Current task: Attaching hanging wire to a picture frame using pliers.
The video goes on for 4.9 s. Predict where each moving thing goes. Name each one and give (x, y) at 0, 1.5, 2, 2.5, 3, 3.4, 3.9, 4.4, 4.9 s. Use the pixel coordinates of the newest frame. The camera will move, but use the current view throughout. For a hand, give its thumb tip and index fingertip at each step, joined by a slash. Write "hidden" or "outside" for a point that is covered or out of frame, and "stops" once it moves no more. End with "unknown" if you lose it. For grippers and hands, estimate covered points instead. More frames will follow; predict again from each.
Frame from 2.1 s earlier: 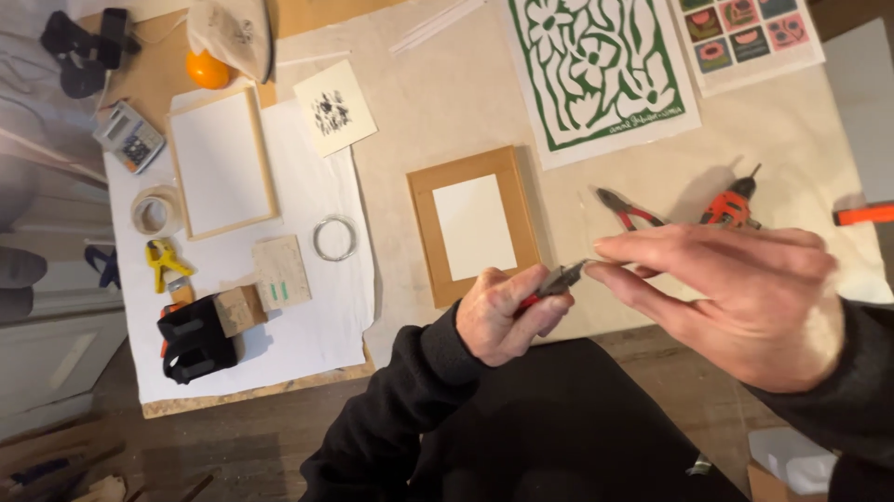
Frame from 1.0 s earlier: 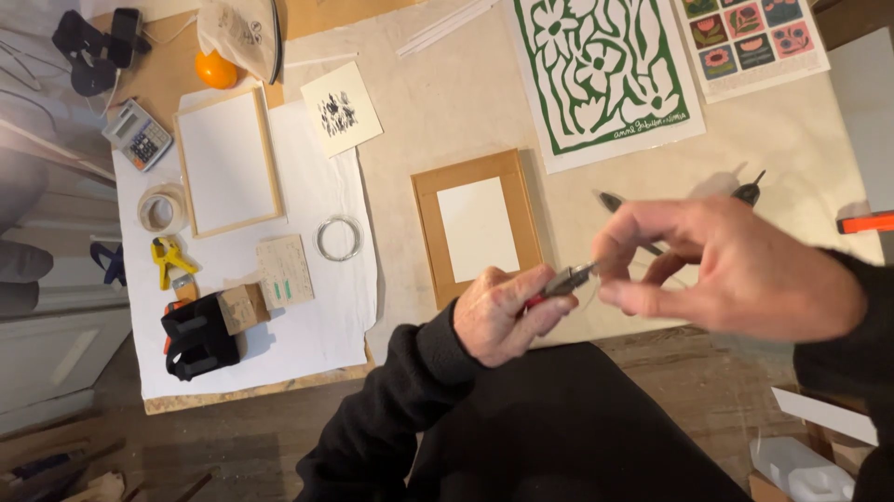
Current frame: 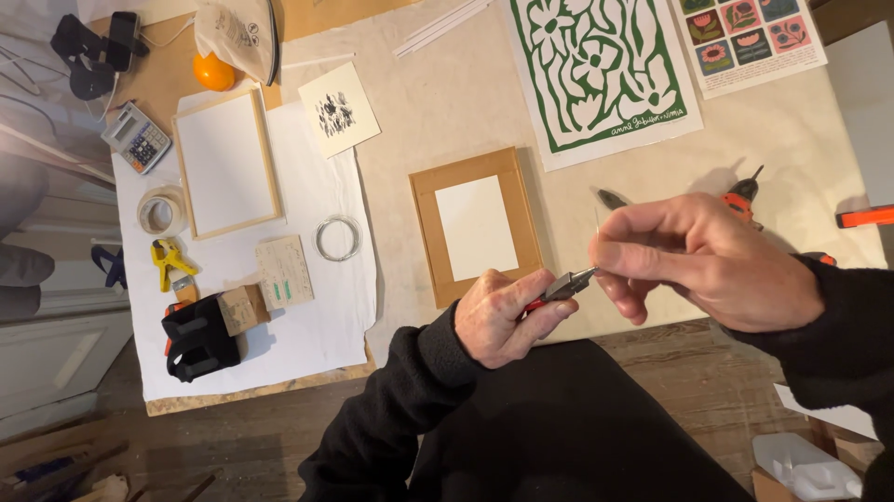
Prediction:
cut length of thin silver wire: (596, 262) (605, 282) (609, 272) (649, 273) (595, 251) (682, 303) (605, 286) (680, 296) (605, 234)
right hand: (606, 258)/(600, 288) (609, 283)/(610, 257) (617, 284)/(617, 281) (612, 270)/(619, 235) (618, 269)/(614, 247) (612, 288)/(601, 298) (618, 279)/(620, 252) (622, 263)/(617, 280) (617, 265)/(614, 243)

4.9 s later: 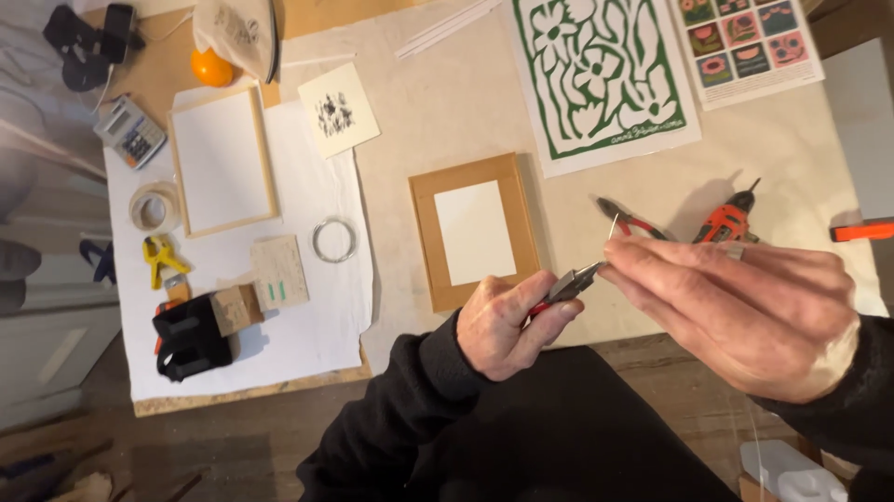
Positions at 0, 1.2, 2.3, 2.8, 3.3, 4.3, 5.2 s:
small red-handled needle-nose pliers: (567, 287) (575, 290) (570, 280) (571, 280) (574, 278) (565, 249) (583, 276)
cut length of thin silver wire: (612, 237) (612, 285) (616, 242) (616, 231) (611, 256) (639, 218) (564, 161)
left hand: (575, 308)/(557, 315) (584, 314)/(567, 320) (583, 304)/(566, 314) (582, 306)/(568, 313) (581, 298)/(563, 306) (517, 248)/(543, 258) (527, 249)/(528, 235)
right hand: (622, 269)/(621, 247) (634, 277)/(623, 271) (627, 268)/(631, 240) (642, 246)/(624, 245) (628, 267)/(616, 284) (554, 256)/(545, 274) (572, 288)/(555, 293)

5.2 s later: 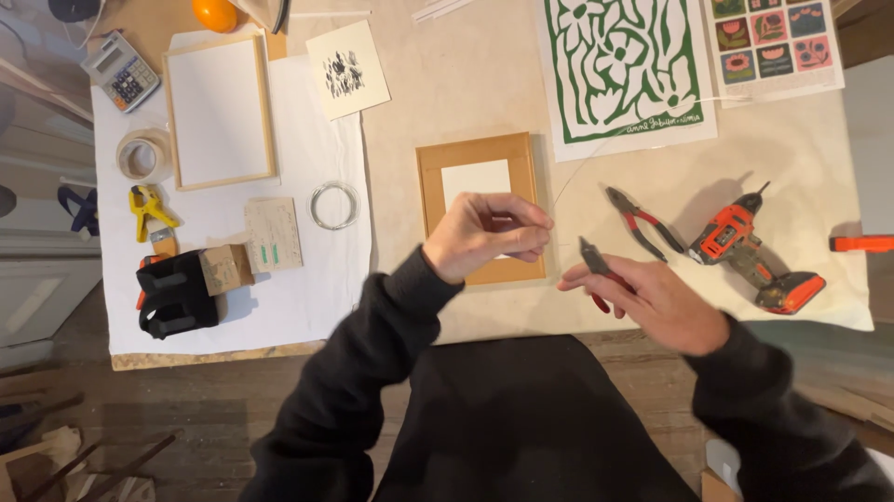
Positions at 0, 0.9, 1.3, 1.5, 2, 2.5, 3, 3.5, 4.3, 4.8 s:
small red-handled needle-nose pliers: (598, 268) (573, 232) (573, 228) (573, 232) (572, 242) (564, 260) (535, 268) (564, 292) (398, 424) (333, 416)
cut length of thin silver wire: (594, 146) (535, 152) (543, 143) (547, 143) (547, 138) (534, 156) (497, 164) (461, 191) (316, 457) outside
left hand: (545, 235)/(546, 220) (552, 218)/(544, 205) (556, 223)/(552, 194) (563, 232)/(560, 197) (557, 238)/(559, 211) (550, 257)/(548, 224) (507, 241)/(522, 232) (478, 279)/(494, 274) (379, 449)/(371, 433) outside
right hand: (586, 279)/(567, 283) (559, 231)/(574, 249) (555, 236)/(583, 252) (560, 239)/(582, 251) (559, 251)/(583, 264) (537, 255)/(560, 279) (520, 275)/(535, 293) (533, 304)/(539, 326) (380, 450)/(383, 441) (320, 424)/(342, 428)

